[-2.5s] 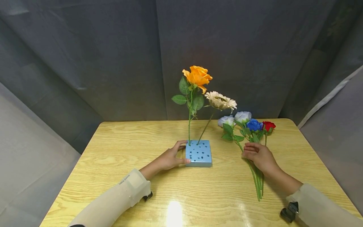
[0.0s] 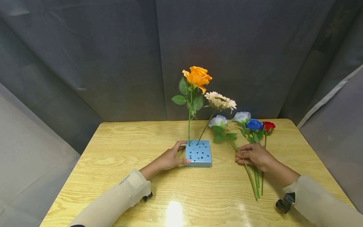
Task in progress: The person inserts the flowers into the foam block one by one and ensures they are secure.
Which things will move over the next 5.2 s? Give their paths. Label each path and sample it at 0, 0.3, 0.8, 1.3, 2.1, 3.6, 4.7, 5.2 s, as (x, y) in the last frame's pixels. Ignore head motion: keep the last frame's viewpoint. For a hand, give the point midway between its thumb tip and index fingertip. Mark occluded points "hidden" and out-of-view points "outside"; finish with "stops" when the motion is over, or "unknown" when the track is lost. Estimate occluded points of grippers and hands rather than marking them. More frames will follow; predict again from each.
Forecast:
pale lavender rose: (230, 140) (227, 141) (229, 137) (233, 129) (239, 118) (244, 105) (239, 96) (233, 94)
right hand: (241, 150) (240, 152) (239, 150) (240, 145) (241, 136) (240, 123) (234, 116) (230, 116)

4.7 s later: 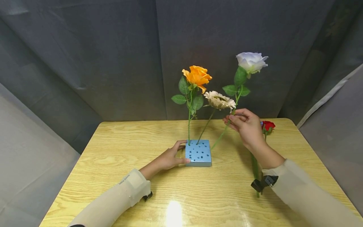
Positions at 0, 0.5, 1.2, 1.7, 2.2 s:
pale lavender rose: (239, 96) (233, 93) (224, 97) (222, 98) (218, 97)
right hand: (234, 115) (229, 115) (223, 116) (222, 117) (219, 117)

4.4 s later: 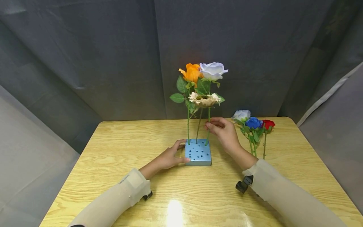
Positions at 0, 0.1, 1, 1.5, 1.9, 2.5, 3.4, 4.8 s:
right hand: (212, 122) (213, 122) (220, 125) (228, 127) (233, 129) (241, 134) (253, 141) (254, 148)

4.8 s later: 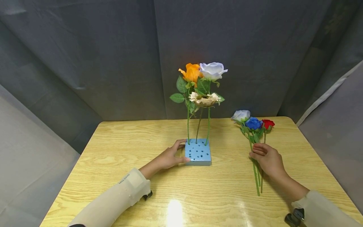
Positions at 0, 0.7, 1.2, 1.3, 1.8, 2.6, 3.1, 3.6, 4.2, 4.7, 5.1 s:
right hand: (254, 148) (252, 150) (251, 150) (250, 150) (251, 150) (251, 146) (249, 144) (249, 144) (247, 144) (244, 145) (243, 144)

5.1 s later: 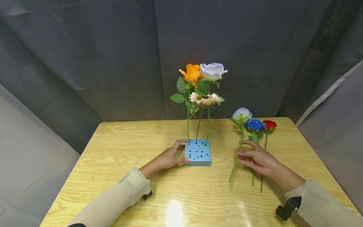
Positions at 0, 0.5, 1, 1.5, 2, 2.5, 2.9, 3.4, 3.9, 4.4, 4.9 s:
pale lavender rose: (242, 137) (242, 136) (242, 132) (242, 127) (243, 119) (247, 110) (250, 102) (242, 97) (229, 95) (216, 97) (206, 102)
right hand: (243, 144) (243, 145) (242, 144) (241, 143) (240, 138) (240, 132) (240, 127) (234, 124) (222, 122) (212, 122) (204, 126)

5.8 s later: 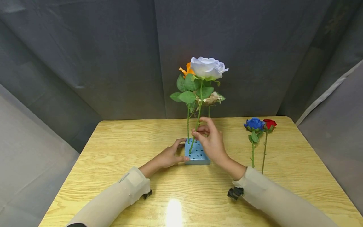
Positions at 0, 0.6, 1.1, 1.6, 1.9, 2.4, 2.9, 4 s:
pale lavender rose: (201, 103) (198, 105) (195, 107) (195, 109) stops
right hand: (199, 127) (198, 129) (196, 133) (195, 135) (195, 135) (201, 135) (213, 137) (237, 141)

